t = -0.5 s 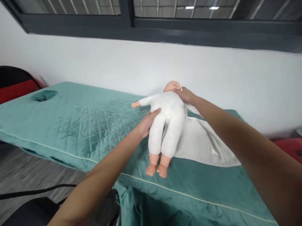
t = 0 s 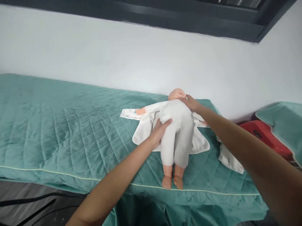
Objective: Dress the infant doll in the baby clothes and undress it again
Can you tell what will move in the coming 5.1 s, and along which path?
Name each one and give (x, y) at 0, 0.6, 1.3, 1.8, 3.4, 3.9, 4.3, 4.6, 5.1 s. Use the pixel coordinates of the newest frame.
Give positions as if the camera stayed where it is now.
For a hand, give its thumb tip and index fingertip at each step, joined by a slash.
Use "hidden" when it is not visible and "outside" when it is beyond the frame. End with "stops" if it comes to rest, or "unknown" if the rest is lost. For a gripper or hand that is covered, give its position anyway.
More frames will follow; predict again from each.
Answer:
infant doll with white cloth body: (177, 121) (174, 124) (175, 128) (178, 128) (179, 125) (172, 123) (171, 122) (170, 122) (167, 124)
white printed baby shirt: (153, 127) (153, 127) (154, 130) (157, 133) (161, 135) (164, 124) (167, 119) (169, 119) (176, 118)
left hand: (171, 119)/(170, 116) (159, 125)/(159, 122) (147, 117)/(147, 118) (140, 115)/(140, 115) (156, 116)/(154, 118) (168, 106)/(169, 105) (163, 103)/(163, 106) (165, 98)/(163, 103) (168, 102)/(169, 103)
right hand: (179, 97)/(183, 97) (176, 100)/(179, 98) (152, 112)/(153, 108) (152, 114)/(158, 111) (192, 117)/(190, 112) (186, 114)/(184, 107) unknown

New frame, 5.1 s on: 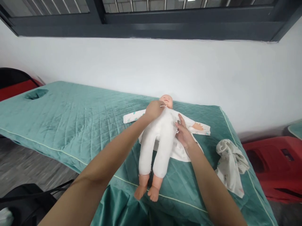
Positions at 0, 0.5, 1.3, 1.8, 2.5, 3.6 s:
left hand: (164, 106)/(166, 108) (149, 136)/(150, 125) (146, 146)/(154, 140) (153, 141)/(157, 139) (129, 127)/(129, 116) (149, 118)/(152, 113)
right hand: (175, 122)/(179, 114) (173, 123)/(179, 114) (172, 124)/(178, 115) (173, 124)/(178, 116) (173, 124)/(178, 116) (186, 123)/(184, 122)

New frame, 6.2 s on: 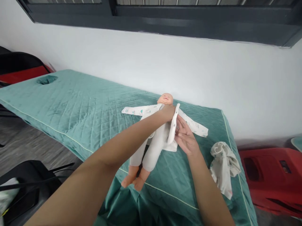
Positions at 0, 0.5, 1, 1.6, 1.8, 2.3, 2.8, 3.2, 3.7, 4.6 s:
white printed baby shirt: (170, 124) (164, 123) (159, 123) stops
left hand: (174, 116)/(175, 114) (171, 107)/(175, 104) (151, 112)/(153, 110) (138, 133)/(141, 131) (136, 139)/(140, 136) (137, 142)/(141, 138) (136, 140)/(138, 142) (135, 142)/(136, 145) (134, 141)/(134, 144) (130, 136)/(134, 133)
right hand: (178, 134)/(178, 116) (173, 138)/(168, 122) (181, 127)/(181, 119) (163, 145)/(165, 134) (167, 147)/(165, 139) (169, 149)/(167, 146) (164, 144)/(165, 132) (158, 149)/(154, 137) (160, 113)/(164, 107) unknown

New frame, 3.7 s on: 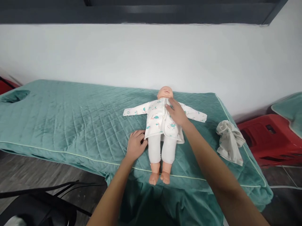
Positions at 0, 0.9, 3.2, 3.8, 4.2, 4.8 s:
white printed baby shirt: (164, 118) (164, 118) (171, 110) (169, 106) (169, 106) (169, 102)
left hand: (144, 140)/(145, 143) (140, 135)/(143, 132) (132, 102)/(130, 99) (165, 105)/(167, 100) (166, 107)/(168, 102) (168, 115)/(169, 114)

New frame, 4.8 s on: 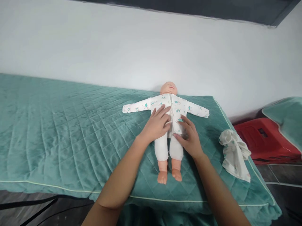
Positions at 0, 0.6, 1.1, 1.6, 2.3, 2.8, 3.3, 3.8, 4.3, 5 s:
white printed baby shirt: (171, 110) (149, 115) (147, 113) stops
white printed baby pants: (235, 153) (235, 153) (235, 153) (234, 153) (230, 173) (233, 167) (267, 222) hidden (214, 206) (210, 203)
left hand: (168, 124)/(170, 123) (131, 116)/(132, 121) (126, 125)/(124, 127) (152, 141)/(157, 134) (221, 197)/(222, 179) outside/(255, 206) unknown
right hand: (175, 134)/(178, 122) (204, 123)/(205, 131) (211, 140)/(210, 140) (242, 160)/(239, 148) (223, 160)/(222, 156) (240, 156)/(250, 164) outside/(301, 159) unknown

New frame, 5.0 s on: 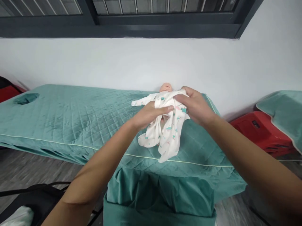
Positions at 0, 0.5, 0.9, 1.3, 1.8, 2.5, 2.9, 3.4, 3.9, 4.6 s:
infant doll with white cloth body: (165, 90) (165, 90) (165, 90) (165, 90) (165, 90) (164, 108) stops
white printed baby pants: (167, 123) (163, 133) (158, 133) (160, 133) (165, 144) (163, 142) (165, 136) (161, 125) (152, 129) (157, 124)
left hand: (173, 109)/(167, 113) (168, 130)/(170, 126) (160, 120)/(164, 122) (165, 122)/(167, 121) (171, 137)/(168, 135) (172, 138)/(169, 136) (170, 131)/(172, 126) (166, 115)/(162, 114) (154, 117)/(155, 117) (157, 115)/(155, 116)
right hand: (172, 97)/(175, 100) (170, 104)/(165, 105) (161, 120)/(159, 119) (169, 121)/(164, 119) (170, 141)/(167, 140) (172, 138)/(170, 135) (179, 130)/(177, 127) (176, 119)/(176, 120) (155, 119)/(157, 118) (157, 110)/(162, 111)

